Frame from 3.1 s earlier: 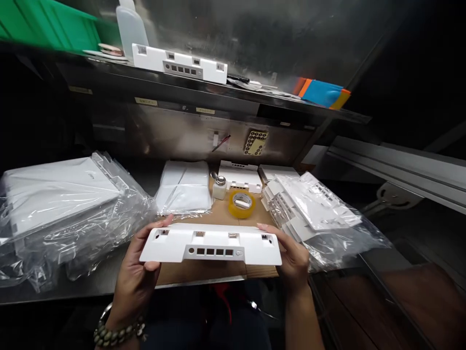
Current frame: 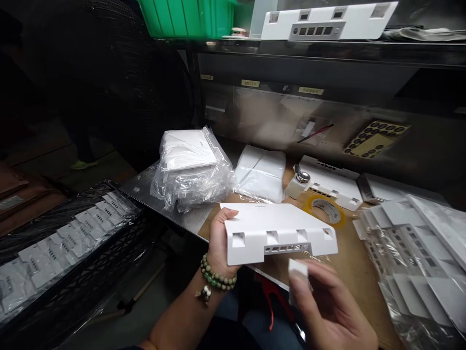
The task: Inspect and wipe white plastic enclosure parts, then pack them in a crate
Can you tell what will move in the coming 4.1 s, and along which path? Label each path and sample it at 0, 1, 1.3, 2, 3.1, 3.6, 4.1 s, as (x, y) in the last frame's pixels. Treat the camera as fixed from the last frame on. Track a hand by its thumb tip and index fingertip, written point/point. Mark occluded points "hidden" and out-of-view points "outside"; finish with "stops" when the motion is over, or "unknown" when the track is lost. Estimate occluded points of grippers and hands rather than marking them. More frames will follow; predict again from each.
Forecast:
white plastic router cover: hidden (280, 229) (278, 228) (269, 225) hidden (280, 232) (279, 230)
small white sponge: (298, 275) (371, 304) (395, 314) (318, 279) (437, 301) (423, 307) (419, 308)

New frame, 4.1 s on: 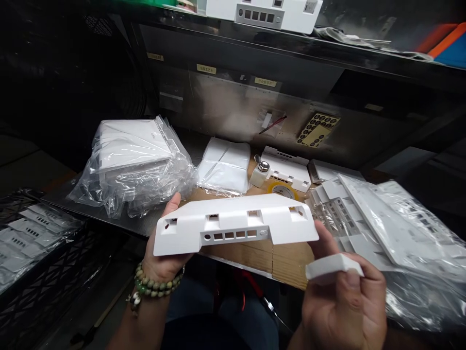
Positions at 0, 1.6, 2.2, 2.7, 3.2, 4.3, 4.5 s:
white plastic router cover: (235, 221) (239, 233) (243, 228) (255, 232) (231, 211) (220, 205) (213, 211)
small white sponge: (333, 266) (311, 239) (331, 243) (333, 245) (315, 227) (300, 233) (288, 238)
left hand: (177, 198)/(200, 191) (156, 221)/(205, 208) (219, 239)/(226, 238) (133, 213)/(183, 176) (205, 217)/(221, 186) (186, 214)/(202, 184) (177, 216)/(191, 183)
right hand: (350, 264)/(347, 257) (310, 234)/(301, 231) (343, 232)/(330, 227) (344, 243)/(326, 234) (305, 228)/(307, 220) (296, 237)/(298, 234) (290, 243)/(289, 238)

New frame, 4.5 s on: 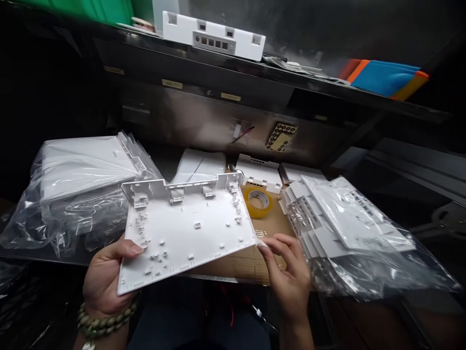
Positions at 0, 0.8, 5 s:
white plastic router cover: (186, 229) (194, 265) (249, 265)
small white sponge: (261, 244) (270, 220) (257, 203)
left hand: (145, 243)/(161, 203) (137, 275)/(155, 224) (204, 209)/(209, 206)
right hand: (264, 249)/(262, 244) (274, 221)/(273, 215) (295, 273)/(277, 262)

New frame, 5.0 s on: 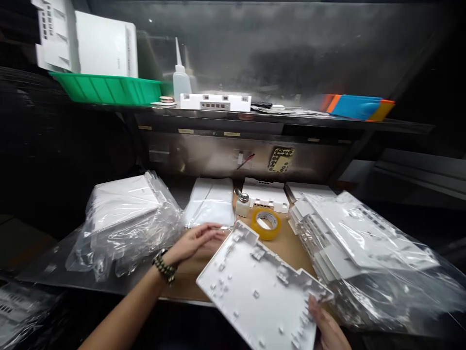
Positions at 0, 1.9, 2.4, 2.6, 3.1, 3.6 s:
white plastic router cover: (262, 290) hidden hidden hidden (261, 257) (251, 253)
left hand: (214, 232)/(219, 229) (211, 218)/(209, 212) (210, 212)/(207, 211) (209, 212)/(207, 211) (226, 226)/(224, 225) (210, 207)/(215, 205)

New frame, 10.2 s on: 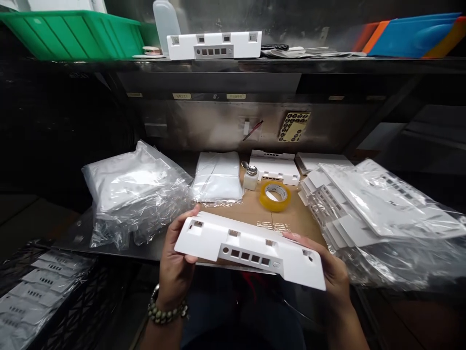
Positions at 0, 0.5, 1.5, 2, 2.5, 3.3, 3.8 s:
white plastic router cover: (249, 251) (267, 258) (264, 243) (266, 242) (253, 240) (241, 232) (219, 238)
left hand: (193, 256)/(192, 213) (177, 233)/(215, 214) (217, 251)/(223, 229) (201, 222)/(219, 217) (202, 226)/(211, 220) (211, 262)/(213, 228) (196, 264)/(200, 228)
right hand: (299, 260)/(296, 240) (321, 272)/(316, 258) (320, 267)/(312, 255) (318, 264)/(315, 252) (316, 267)/(308, 250) (288, 232)/(285, 226) (270, 194)/(272, 194)

